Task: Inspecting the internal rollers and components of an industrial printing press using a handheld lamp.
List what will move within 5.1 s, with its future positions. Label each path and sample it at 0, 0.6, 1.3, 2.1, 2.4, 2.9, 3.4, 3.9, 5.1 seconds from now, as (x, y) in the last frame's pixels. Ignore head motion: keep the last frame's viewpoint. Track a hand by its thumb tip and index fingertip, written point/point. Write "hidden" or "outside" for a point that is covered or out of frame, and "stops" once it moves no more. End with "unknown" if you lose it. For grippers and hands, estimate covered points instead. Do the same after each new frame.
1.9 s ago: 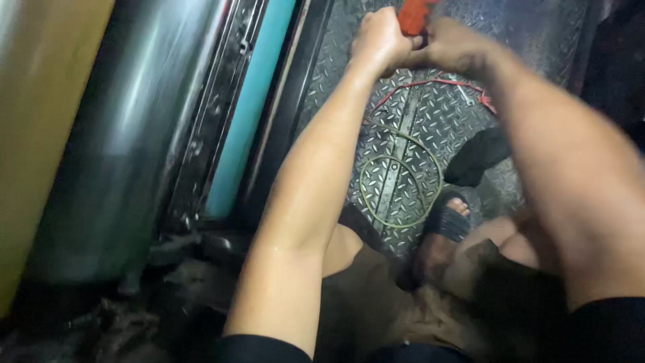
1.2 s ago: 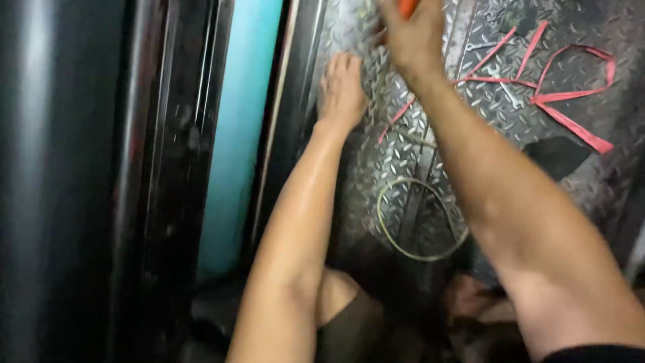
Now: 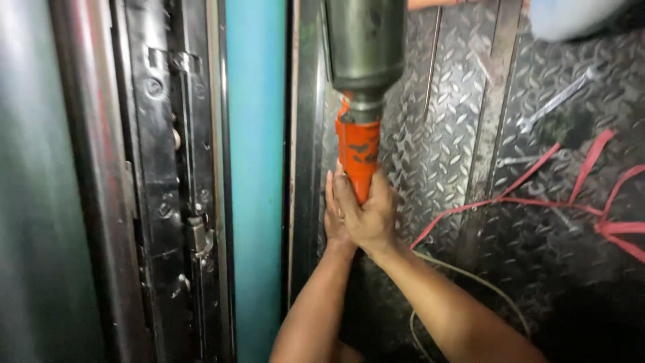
work lamp with orange handle and metal shade: (363, 96) (322, 109) (332, 119) (342, 188) (347, 192) (338, 187) (333, 200) (321, 203) (236, 190)
left hand: (357, 193)/(344, 165) (339, 225)/(336, 196) (335, 217)/(334, 188) (348, 205)/(334, 181) (347, 205)/(334, 183) (346, 203)/(329, 180) (348, 203)/(335, 178) (347, 204)/(336, 182) (362, 199)/(342, 170)
right hand: (341, 178)/(347, 169) (330, 178)/(340, 168) (331, 176)/(342, 162) (342, 226)/(343, 209) (348, 230)/(346, 211) (343, 229)/(346, 209) (331, 240)/(336, 216) (321, 239)/(328, 217) (322, 256)/(325, 232)

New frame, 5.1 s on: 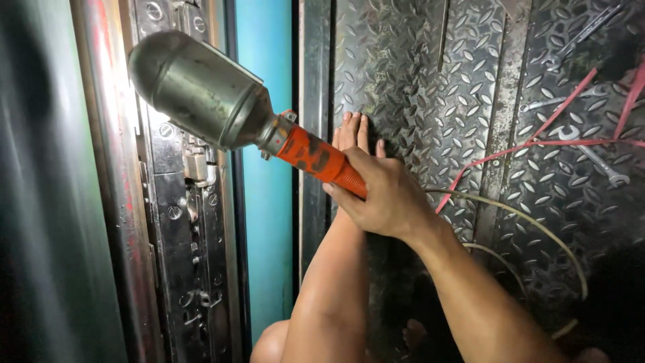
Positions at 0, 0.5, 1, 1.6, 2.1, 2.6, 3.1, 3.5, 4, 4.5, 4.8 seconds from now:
work lamp with orange handle and metal shade: (247, 119) (266, 79) (269, 80) (268, 97) (357, 147) (345, 96) (342, 88) (344, 90) (345, 92) (344, 138) (342, 143)
left hand: (388, 145)/(366, 114) (393, 136)/(367, 104) (325, 173)/(346, 118) (394, 151)/(371, 120) (380, 159)/(364, 134) (376, 150)/(357, 124) (377, 152)/(361, 128) (379, 152)/(364, 128) (375, 153)/(363, 131) (371, 155)/(364, 137) (375, 156)/(364, 131)
right hand: (334, 189)/(338, 166) (339, 172)/(339, 138) (329, 174)/(336, 151) (329, 191)/(337, 167) (357, 169)/(366, 147) (353, 145)/(360, 129) (357, 142)/(360, 143) (355, 145)/(361, 149) (357, 148)/(362, 148) (347, 165)/(345, 157) (346, 168)/(348, 166)

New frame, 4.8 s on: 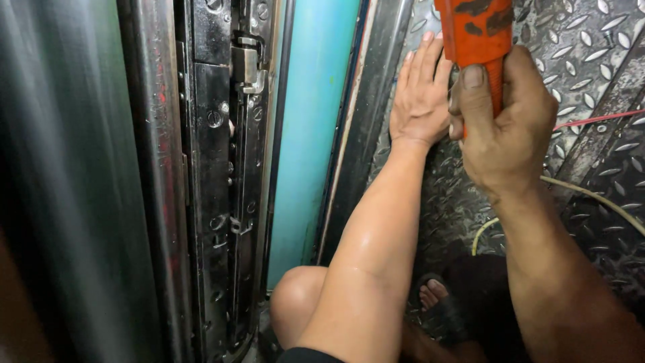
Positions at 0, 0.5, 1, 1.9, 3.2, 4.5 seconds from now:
work lamp with orange handle and metal shade: (476, 30) (490, 20) (484, 20) outside outside outside
left hand: (453, 82)/(451, 44) (457, 80)/(446, 42) (457, 80)/(446, 41) (451, 81)/(446, 54) (435, 82)/(430, 46) (455, 76)/(452, 41)
right hand: (468, 72)/(467, 70) (480, 65)/(474, 51) (481, 65)/(473, 64) (491, 61)/(479, 75) (477, 74)/(472, 69) (500, 58)/(491, 76)

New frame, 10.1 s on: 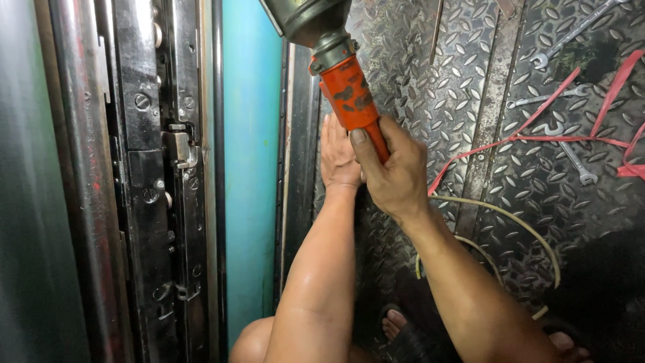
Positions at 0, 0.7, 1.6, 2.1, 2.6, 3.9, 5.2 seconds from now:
right hand: (358, 130)/(360, 145) (359, 130)/(362, 145) (358, 131)/(362, 147) (359, 131)/(362, 148) (357, 133)/(359, 154) stops

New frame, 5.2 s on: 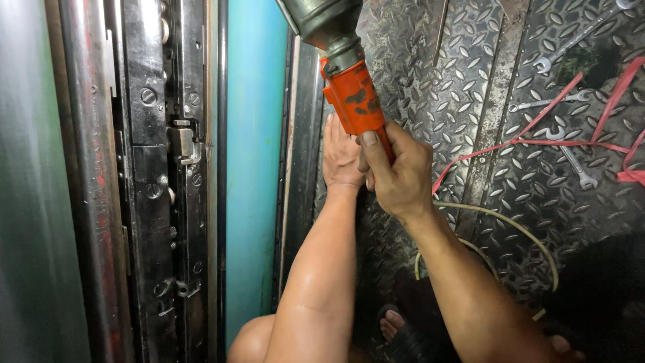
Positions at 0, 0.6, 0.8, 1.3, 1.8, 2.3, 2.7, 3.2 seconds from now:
work lamp with orange handle and metal shade: (344, 61) (344, 60) (344, 61) (341, 63) (330, 63) (323, 64) (328, 64) (332, 63)
right hand: (367, 133)/(361, 158) (366, 133)/(363, 159) (366, 133)/(362, 159) (364, 133)/(361, 164) (359, 135)/(361, 169) stops

